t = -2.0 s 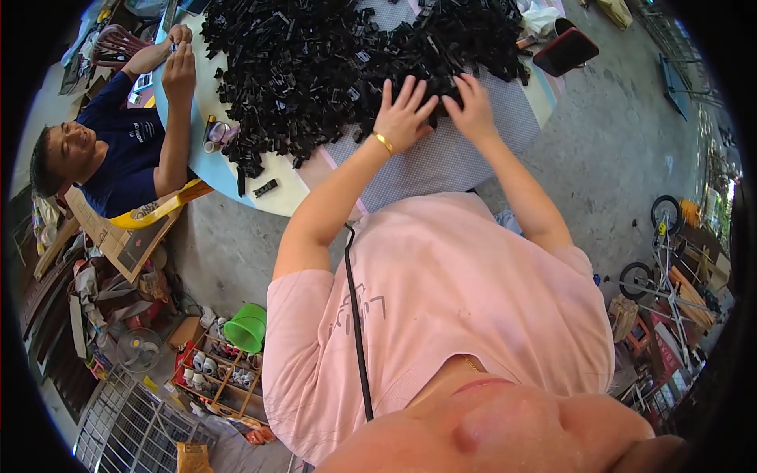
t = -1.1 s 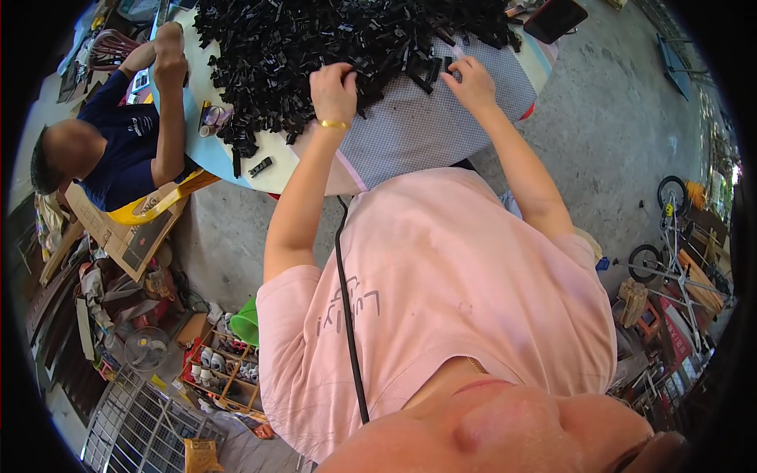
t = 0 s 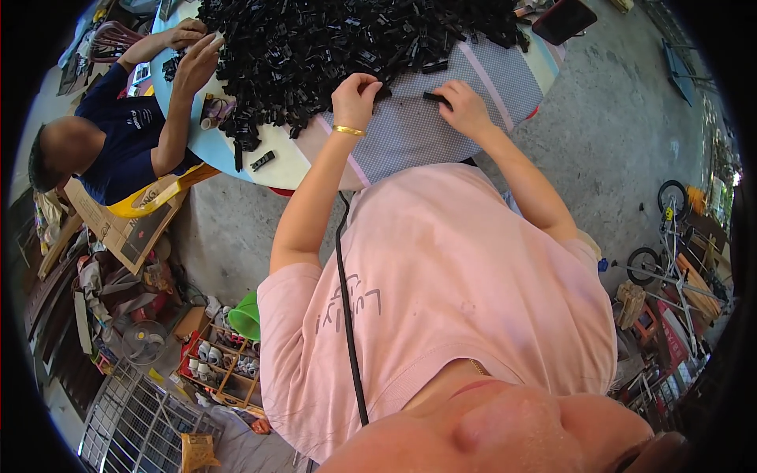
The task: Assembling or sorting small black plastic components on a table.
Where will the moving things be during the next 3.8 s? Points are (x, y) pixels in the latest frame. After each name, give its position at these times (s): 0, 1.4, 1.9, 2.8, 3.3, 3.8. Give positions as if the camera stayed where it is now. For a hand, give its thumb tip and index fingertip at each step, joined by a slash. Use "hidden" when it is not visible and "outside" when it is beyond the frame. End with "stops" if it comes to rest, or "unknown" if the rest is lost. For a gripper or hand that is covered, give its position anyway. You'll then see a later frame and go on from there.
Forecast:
black plastic clip piece: (436, 98) (410, 116) (404, 113) (411, 129) stops
black plastic clip piece: (382, 93) (397, 118) (397, 114) (406, 129) stops
black plastic clip piece: hidden hidden hidden (381, 90) (437, 100) (427, 105)
black plastic clip piece: hidden hidden hidden (373, 90) (398, 112) (403, 115)
left hand: (372, 86)/(370, 80) (406, 127)/(394, 123) (406, 121)/(402, 129) (374, 90)/(371, 85) (399, 115)/(390, 118) (403, 120)/(399, 110)
right hand: (442, 104)/(437, 94) (417, 122)/(409, 114) (410, 115)/(418, 119) (383, 102)/(385, 96) (440, 107)/(431, 94) (426, 109)/(423, 95)

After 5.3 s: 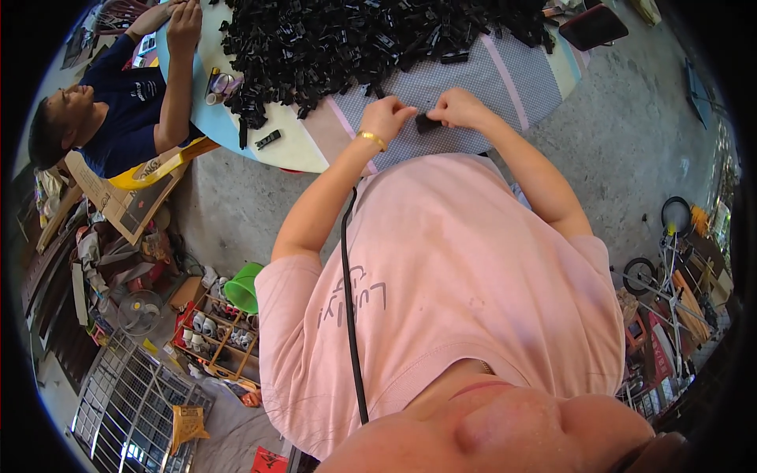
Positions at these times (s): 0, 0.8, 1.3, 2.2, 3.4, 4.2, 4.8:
black plastic clip piece: hidden (419, 87) (419, 93) (414, 98) (416, 99) (415, 101) (420, 116)
black plastic clip piece: (378, 92) (389, 97) (402, 101) (407, 103) (411, 99) (412, 101) (415, 117)
left hand: (413, 115)/(403, 116) (400, 110)/(391, 106) (404, 107)/(397, 94) (404, 107)/(402, 111) (404, 99)/(403, 101) (409, 98)/(402, 102) (402, 118)/(393, 117)
right hand: (426, 113)/(439, 118) (427, 95)/(431, 87) (419, 97)/(414, 87) (416, 93)/(417, 94) (418, 96)/(418, 95) (415, 101)/(425, 106) (455, 68)/(458, 60)

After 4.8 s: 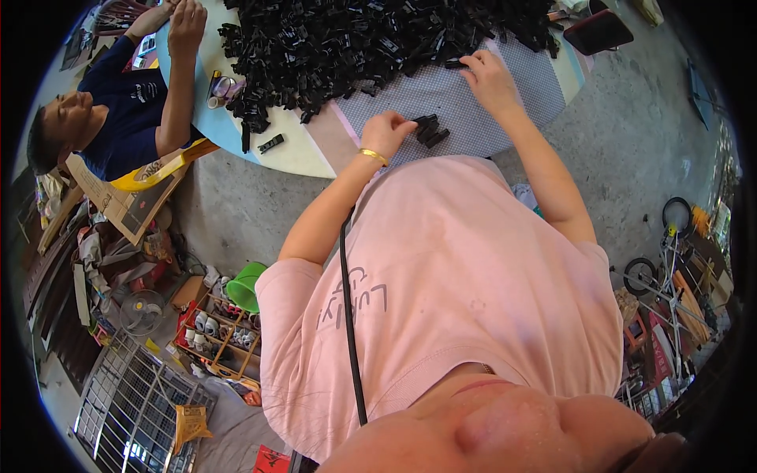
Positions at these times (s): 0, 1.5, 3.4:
black plastic clip piece: (457, 64) (446, 101) (419, 94)
left hand: (405, 122)/(397, 121) (407, 106)/(422, 97) (410, 95)/(406, 104)
right hand: (459, 73)/(462, 65) (447, 99)/(447, 97) (414, 96)/(429, 101)

